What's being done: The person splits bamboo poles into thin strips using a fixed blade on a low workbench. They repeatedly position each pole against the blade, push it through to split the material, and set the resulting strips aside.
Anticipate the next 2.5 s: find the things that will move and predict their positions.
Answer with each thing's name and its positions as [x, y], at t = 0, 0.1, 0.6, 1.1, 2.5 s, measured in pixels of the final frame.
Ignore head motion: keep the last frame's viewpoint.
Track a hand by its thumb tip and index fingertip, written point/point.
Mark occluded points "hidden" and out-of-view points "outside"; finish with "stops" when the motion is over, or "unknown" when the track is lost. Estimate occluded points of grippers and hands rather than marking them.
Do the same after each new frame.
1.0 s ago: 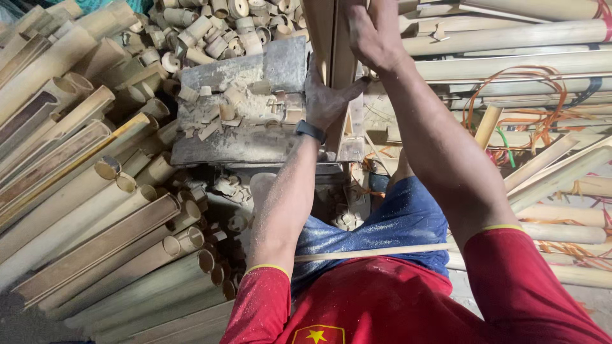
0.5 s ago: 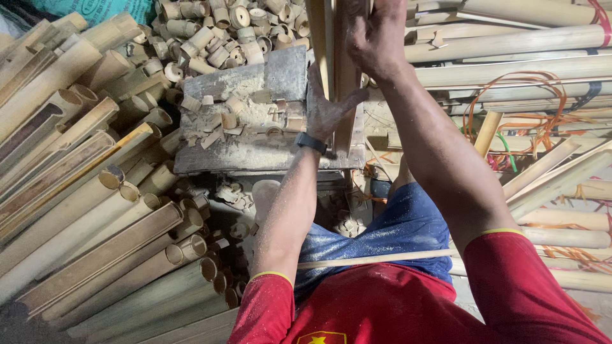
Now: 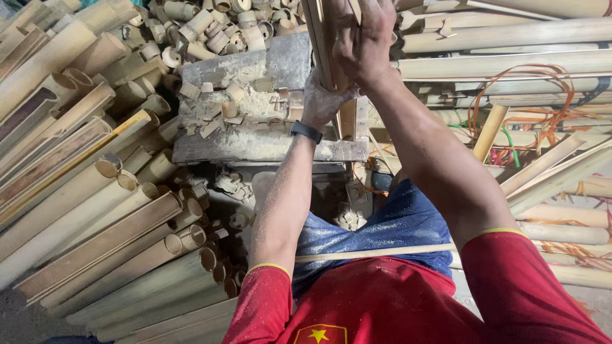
bundle of split bamboo strips: [333, 50] [333, 48] [339, 55] [333, 120] [330, 179]
left hand: [361, 89]/[343, 58] [358, 86]/[344, 57] [375, 90]/[367, 63] [243, 82]/[252, 77] [228, 167]/[232, 161]
right hand: [352, 15]/outside [350, 13]/outside [315, 53]/[319, 15] [362, 125]/[355, 110] [324, 171]/[323, 170]

